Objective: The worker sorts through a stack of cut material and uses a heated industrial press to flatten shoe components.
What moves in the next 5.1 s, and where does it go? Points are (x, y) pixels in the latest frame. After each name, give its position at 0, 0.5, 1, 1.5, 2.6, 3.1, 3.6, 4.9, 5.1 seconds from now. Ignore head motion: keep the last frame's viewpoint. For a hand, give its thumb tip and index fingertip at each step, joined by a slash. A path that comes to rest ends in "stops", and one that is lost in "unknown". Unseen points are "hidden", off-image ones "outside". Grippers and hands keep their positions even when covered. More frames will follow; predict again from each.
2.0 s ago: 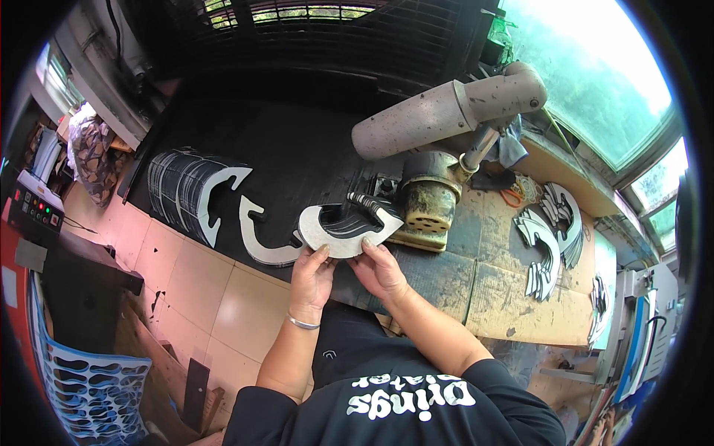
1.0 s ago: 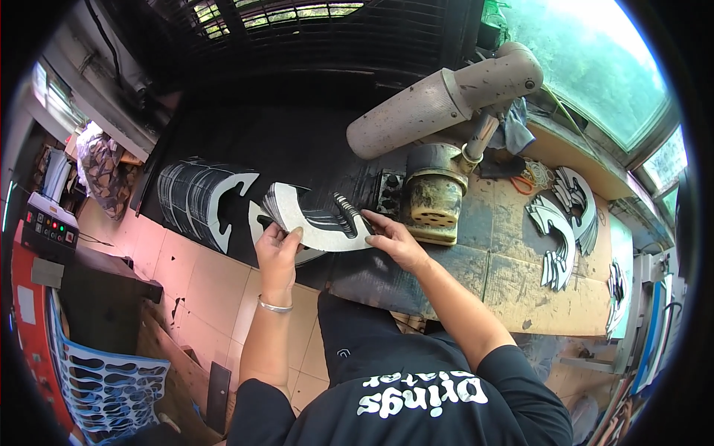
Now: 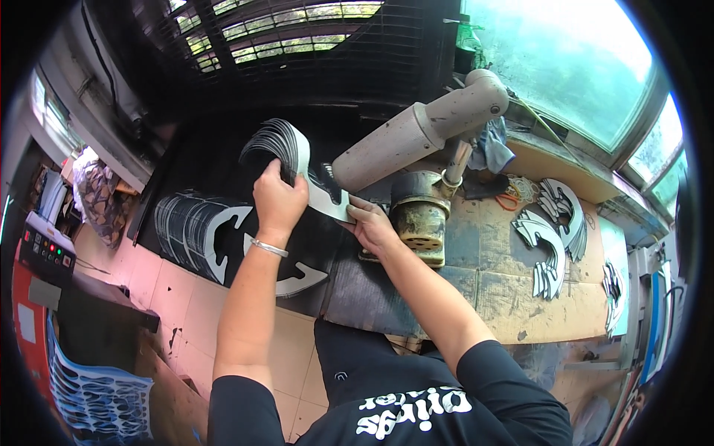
stack of curved grey and black shoe cutouts: (303, 176) (314, 137) (318, 145) (326, 154) (307, 174) (301, 163) (308, 181) (320, 189) (322, 193)
left hand: (299, 176)/(284, 165) (304, 141)/(292, 135) (312, 157)/(295, 139) (317, 167)/(306, 157) (302, 176)/(292, 163) (292, 160)/(288, 149) (301, 178)/(297, 168) (311, 182)/(310, 174) (311, 193)/(308, 180)
right hand: (348, 206)/(339, 196) (350, 189)/(342, 180) (353, 199)/(342, 189) (358, 209)/(346, 197) (355, 212)/(345, 200) (357, 185)/(348, 175) (366, 203)/(361, 189) (381, 206)/(376, 192) (381, 213)/(377, 200)

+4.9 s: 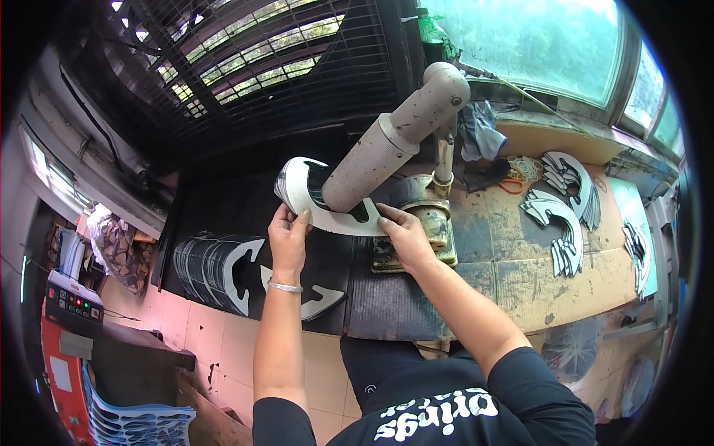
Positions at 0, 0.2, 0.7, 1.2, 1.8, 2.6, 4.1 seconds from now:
stack of curved grey and black shoe cutouts: (318, 214) (320, 218) (328, 214) (334, 224) (349, 219) (357, 268) (401, 298)
left hand: (307, 210)/(306, 202) (309, 219)/(305, 208) (315, 207)/(312, 198) (319, 222)/(318, 211) (330, 218)/(329, 205) (341, 284)/(338, 272) (374, 320)/(370, 305)
right hand: (379, 219)/(374, 206) (381, 227)/(375, 214) (386, 207)/(380, 197) (394, 221)/(389, 208) (405, 210)/(402, 195) (372, 293)/(369, 272) (433, 298)/(428, 288)

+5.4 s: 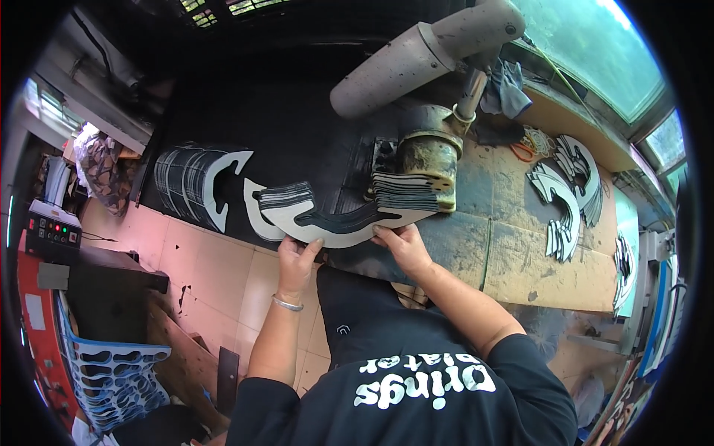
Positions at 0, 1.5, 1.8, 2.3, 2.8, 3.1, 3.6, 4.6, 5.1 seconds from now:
stack of curved grey and black shoe cutouts: (344, 229) (330, 126) (336, 132) (331, 121) (340, 132) (346, 130) (357, 136) (368, 141) (367, 133)
left hand: (322, 243)/(313, 223) (305, 124)/(298, 108) (309, 130)/(301, 115) (315, 119)/(310, 112) (319, 130)/(313, 122) (328, 124)/(324, 115) (333, 136)/(329, 125) (344, 139)/(344, 129) (346, 134)/(339, 112)
right hand: (378, 228)/(374, 220) (381, 118)/(378, 106) (385, 124)/(382, 114) (392, 104)/(388, 97) (399, 114)/(395, 106) (402, 100)/(398, 93) (407, 110)/(406, 101) (421, 112)/(419, 102) (402, 117)/(408, 101)

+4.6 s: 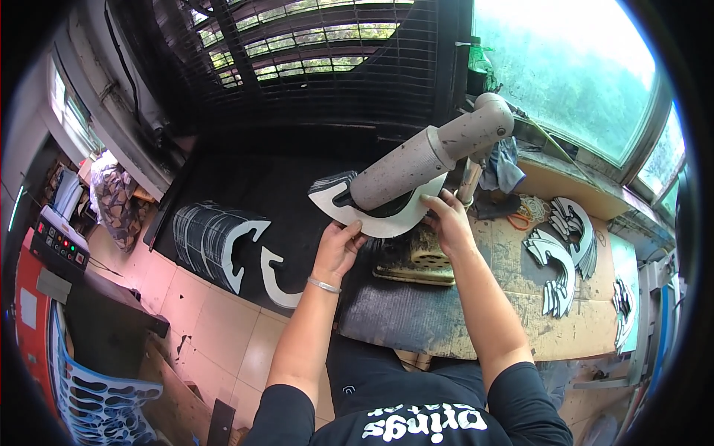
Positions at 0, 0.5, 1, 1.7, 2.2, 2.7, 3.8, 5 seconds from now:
stack of curved grey and black shoe cutouts: (379, 224) (378, 218) (381, 219) (375, 231) (376, 238) (386, 246) (395, 259) (390, 259)
left hand: (358, 222)/(358, 212) (360, 218)/(355, 197) (367, 219)/(364, 200) (355, 233)/(353, 213) (352, 232)/(356, 218) (365, 235)/(370, 220) (376, 247)/(381, 235) (368, 247)/(373, 234)
right hand: (425, 199)/(424, 188) (409, 203)/(415, 187) (414, 206)/(425, 187) (404, 226)/(419, 205) (388, 254)/(401, 234) (396, 265)/(405, 252) (403, 281)/(411, 266) (397, 282)/(402, 270)

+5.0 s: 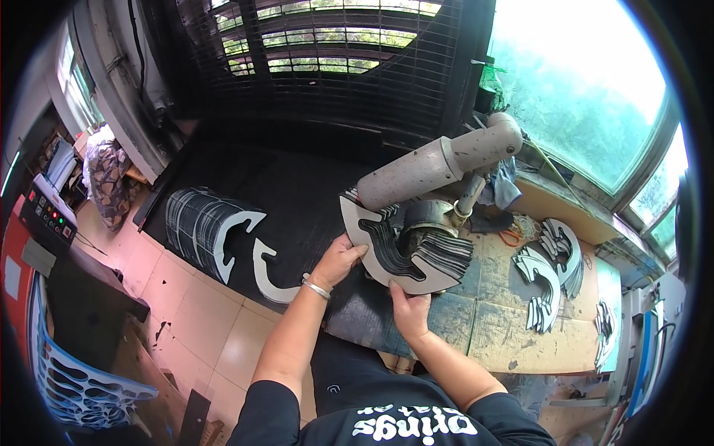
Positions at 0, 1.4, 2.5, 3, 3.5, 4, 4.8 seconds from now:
stack of curved grey and black shoe cutouts: (387, 262) (369, 254) (379, 263) (361, 253) (365, 255) (381, 264) (363, 256)
left hand: (367, 248)/(372, 236) (344, 243)/(349, 230) (358, 254)/(360, 237) (339, 247)/(341, 226) (345, 250)/(348, 229) (361, 257)/(365, 241) (343, 252)/(345, 232)
right hand: (393, 285)/(398, 273) (376, 278)/(376, 269) (387, 291)/(390, 281) (370, 280)/(372, 269) (374, 284)/(376, 274) (387, 294)/(392, 283) (375, 286)/(376, 275)

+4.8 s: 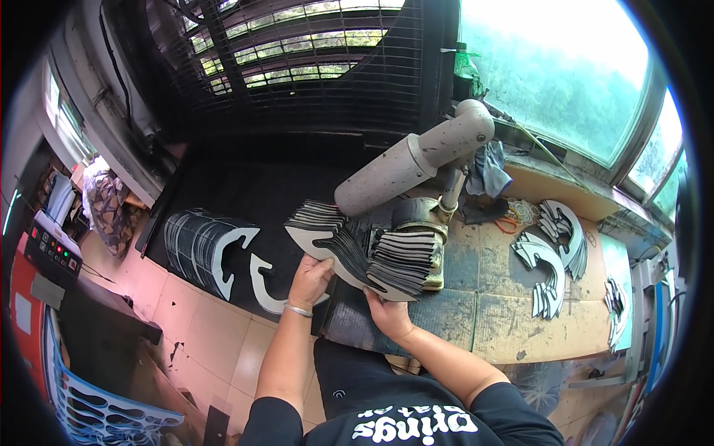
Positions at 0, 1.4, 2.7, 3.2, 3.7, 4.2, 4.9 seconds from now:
stack of curved grey and black shoe cutouts: (353, 262) (338, 276) (359, 222) (361, 218) (355, 224) (353, 231) (350, 237)
left hand: (332, 260)/(332, 240) (322, 286)/(315, 269) (318, 224)/(319, 222) (326, 215)/(329, 213) (315, 225)/(319, 218) (311, 232)/(319, 219) (305, 243)/(312, 227)
right hand: (367, 290)/(367, 280) (355, 275)/(357, 261) (379, 198)/(378, 193) (386, 198)/(386, 195) (380, 207)/(382, 199) (380, 214)/(381, 204) (374, 223)/(376, 212)

